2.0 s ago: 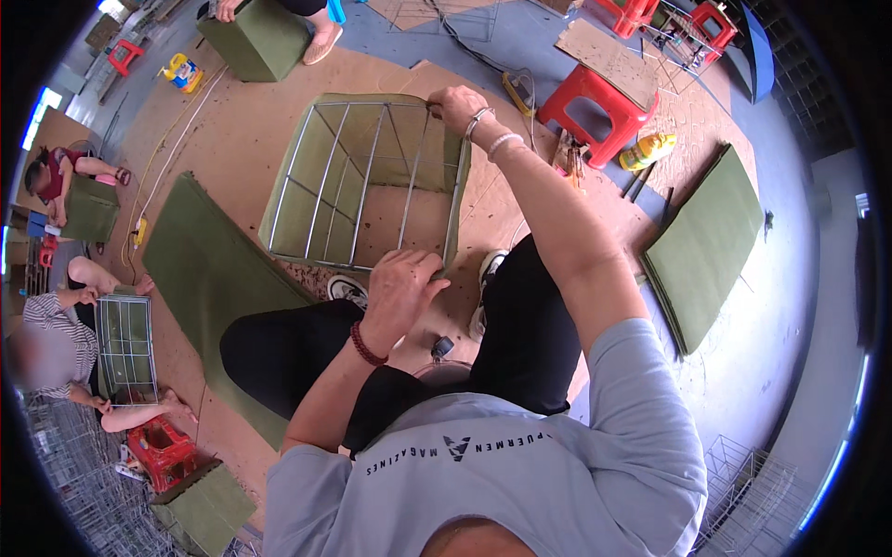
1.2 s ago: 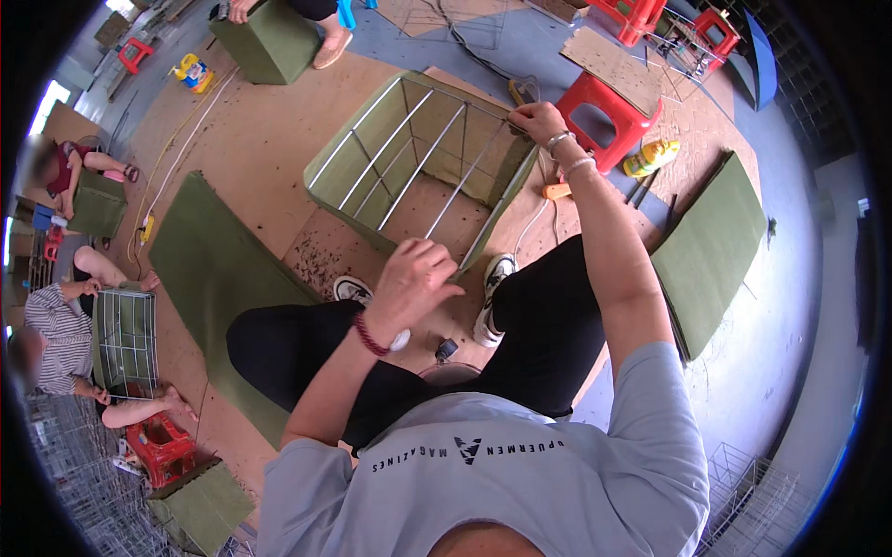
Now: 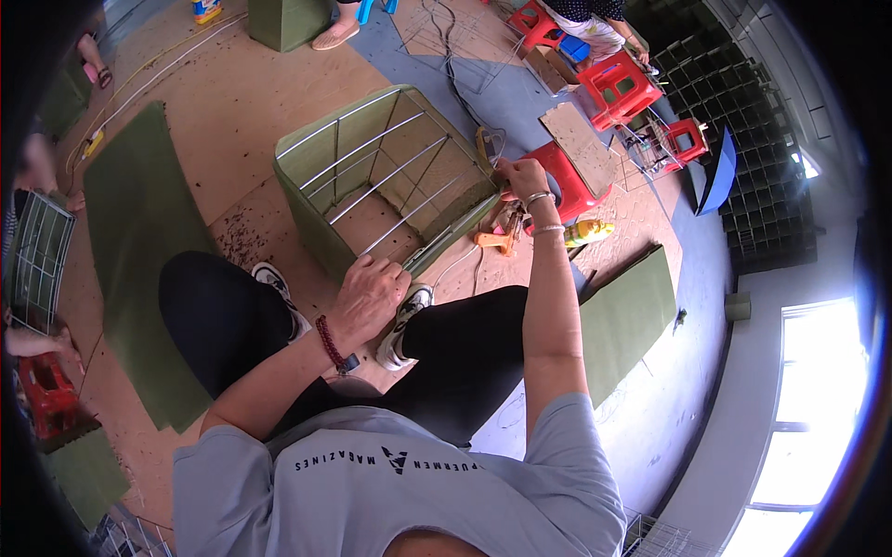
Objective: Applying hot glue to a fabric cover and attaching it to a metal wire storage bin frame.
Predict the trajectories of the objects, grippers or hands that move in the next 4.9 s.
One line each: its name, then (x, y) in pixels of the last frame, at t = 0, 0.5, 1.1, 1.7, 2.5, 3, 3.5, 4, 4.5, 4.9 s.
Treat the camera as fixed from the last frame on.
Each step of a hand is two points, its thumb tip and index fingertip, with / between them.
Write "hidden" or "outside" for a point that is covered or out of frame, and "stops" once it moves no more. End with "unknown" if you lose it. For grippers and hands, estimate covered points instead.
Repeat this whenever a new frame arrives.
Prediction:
wire bin frame with green fabric cover: (386, 181) (377, 182) (394, 185) (359, 201) (435, 200) (422, 188) (407, 188) (394, 192) (394, 198) (396, 202)
orange hot glue gun: (502, 233) (502, 233) (502, 233) (529, 215) (681, 282) (692, 273) (486, 249) (472, 267) (489, 290) (495, 301)
left hand: (395, 286)/(397, 286) (376, 278)/(367, 282) (380, 299)/(366, 301) (349, 318)/(351, 307) (413, 269)/(395, 269) (403, 295)/(412, 279) (345, 264)/(350, 254) (351, 265)/(356, 256) (351, 266)/(356, 256) (347, 273)/(356, 257)
right hand: (493, 164)/(496, 174) (489, 163)/(490, 170) (476, 288)/(471, 291) (479, 240)/(490, 254) (589, 275)/(602, 267) (563, 303)/(559, 288) (488, 276)/(479, 266) (480, 298)/(473, 282) (489, 302)/(485, 291) (496, 316)/(494, 305)

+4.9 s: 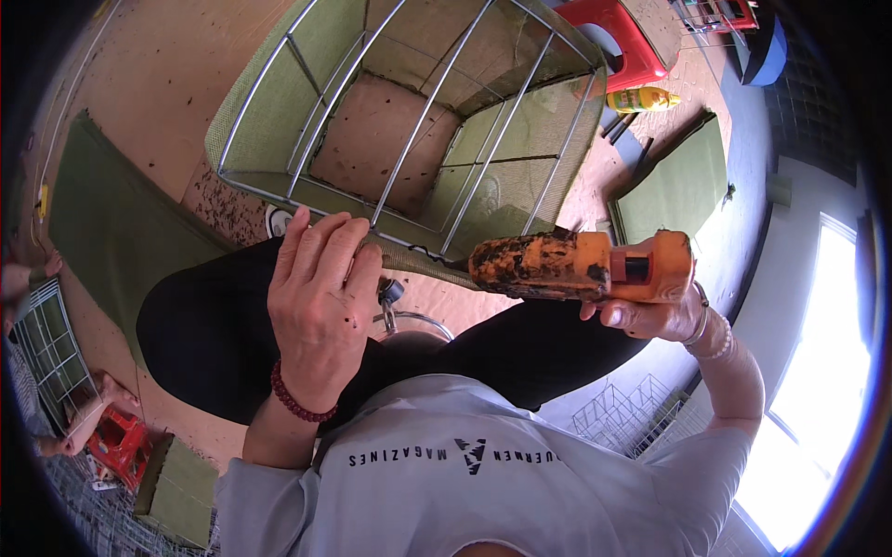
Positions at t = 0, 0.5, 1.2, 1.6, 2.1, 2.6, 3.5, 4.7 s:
orange hot glue gun: (583, 266) (595, 272) (616, 285) (625, 283) (638, 271) (642, 263) (654, 241) (645, 254)
left hand: (360, 269)/(366, 250) (359, 270)/(362, 254) (385, 283)/(390, 268) (424, 304)/(431, 287) (434, 305)/(434, 292) (436, 306)/(435, 290) (422, 313)/(431, 290) (421, 316)/(434, 288)
right hand: (594, 321)/(584, 280) (604, 327)/(593, 288) (618, 349)/(618, 305) (624, 350)/(632, 305) (633, 337)/(641, 294) (637, 323)/(650, 283) (652, 290)/(660, 274) (641, 314)/(653, 280)

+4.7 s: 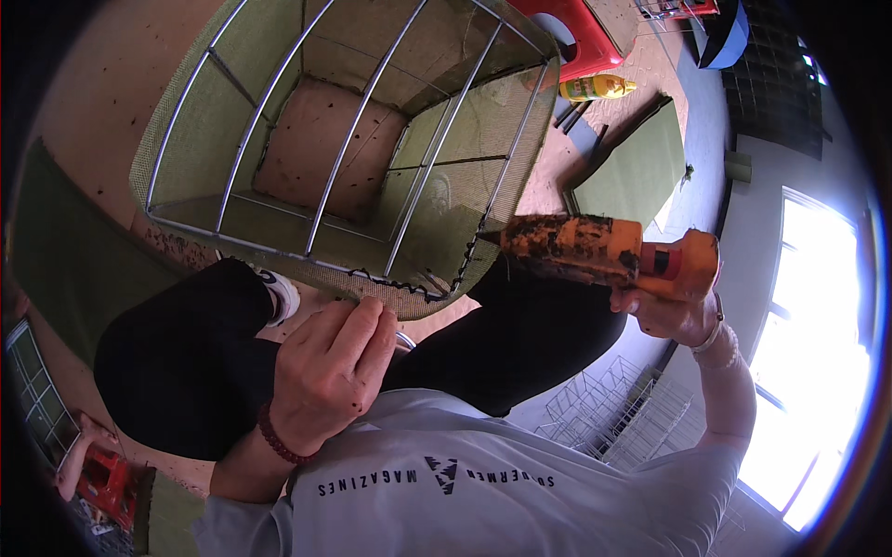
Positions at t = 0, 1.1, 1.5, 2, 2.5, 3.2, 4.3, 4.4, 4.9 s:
wire bin frame with green fabric cover: (346, 150) (343, 156) (341, 151) (338, 149) (338, 149) (340, 142) (345, 132) stops
orange hot glue gun: (608, 253) (572, 297) (536, 287) (528, 282) (518, 269) (549, 270) (630, 204) stops
left hand: (373, 339)/(382, 310) (380, 331)/(385, 311) (347, 306)/(346, 293) (328, 305)/(328, 288) (327, 308)/(328, 287) (326, 314)/(326, 287) (326, 316)/(327, 289) stops
right hand: (607, 316)/(617, 278) (582, 363)/(586, 306) (550, 365)/(547, 301) (543, 356)/(536, 289) (531, 363)/(534, 268) (556, 341)/(555, 282) (631, 236)/(627, 227) (631, 240)/(627, 229) (623, 247)/(625, 228)

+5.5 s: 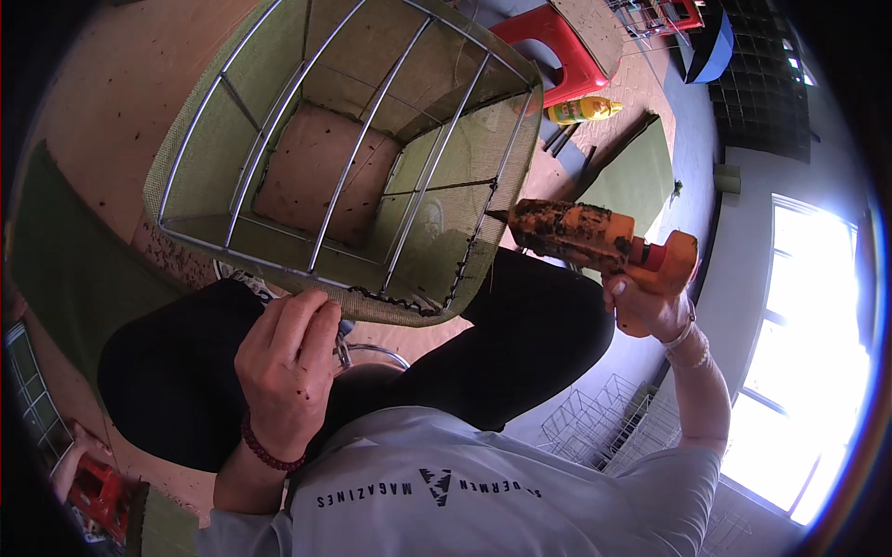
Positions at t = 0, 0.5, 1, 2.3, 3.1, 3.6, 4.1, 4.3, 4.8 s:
wire bin frame with green fabric cover: (346, 160) (346, 160) hidden (346, 157) (347, 160) (348, 161) (361, 134) (353, 134) (323, 155)
orange hot glue gun: (604, 242) (607, 238) (607, 234) (592, 258) (597, 251) (598, 252) (625, 199) (577, 176) (478, 129)
right hand: (600, 282)/(602, 264) (601, 275)/(602, 257) (604, 272)/(604, 257) (589, 304)/(595, 293) (593, 299)/(599, 285) (592, 305)/(595, 289) (660, 218)/(606, 203) (600, 178)/(568, 163) (499, 126)/(479, 120)

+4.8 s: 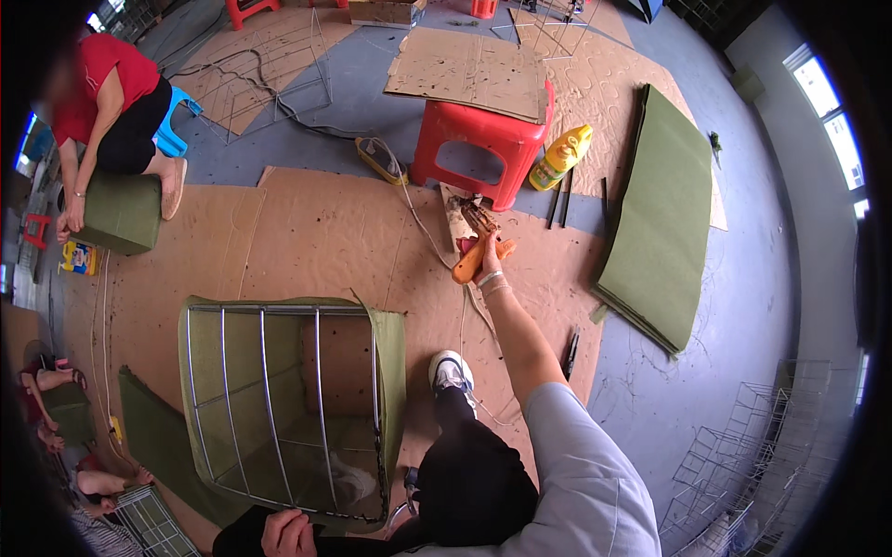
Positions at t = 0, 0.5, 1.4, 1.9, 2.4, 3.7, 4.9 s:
wire bin frame with green fabric cover: (293, 407) (298, 392) (287, 413) (288, 407) (286, 394) (285, 384) (291, 374)
left hand: (304, 518)/(301, 517) (328, 508)/(320, 506) (382, 498)/(382, 500) (387, 494)/(387, 491) (384, 488)/(381, 478) (388, 480)/(376, 474) (410, 444)/(399, 451)
right hand: (493, 231)/(475, 232) (464, 369)/(444, 346) (396, 488)/(389, 485) (431, 499)/(398, 493) (417, 492)/(386, 481) (428, 445)/(377, 440) (408, 416)/(370, 401)

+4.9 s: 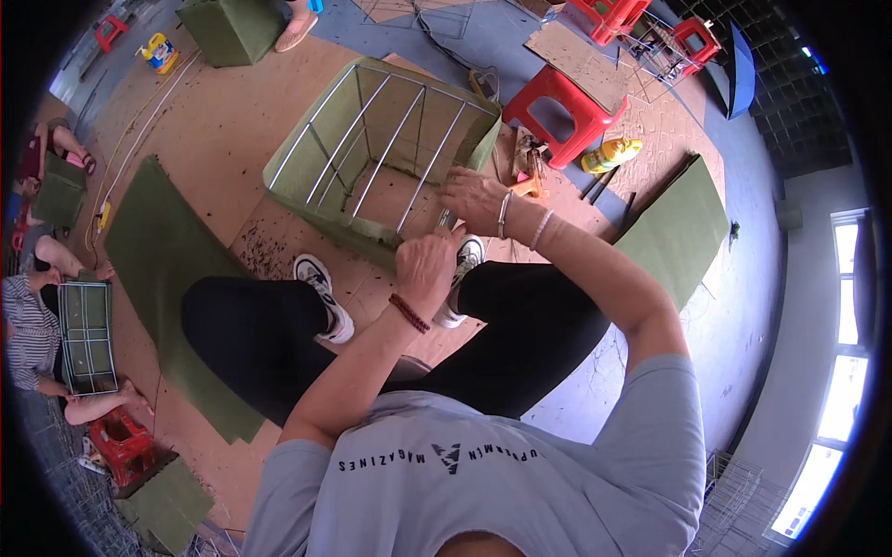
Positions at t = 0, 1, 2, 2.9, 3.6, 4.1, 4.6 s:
left hand: (461, 236)/(442, 247) (380, 247)/(390, 242) (373, 243)/(376, 236) (347, 269)/(345, 259) (394, 126)/(403, 105) (731, 118)/outside (343, 180)/(343, 143)
right hand: (457, 230)/(440, 199) (410, 267)/(410, 258) (406, 261)/(415, 253) (618, 160)/(611, 166) (638, 93)/(629, 94) (790, 307)/(763, 74) (444, 209)/(429, 179)

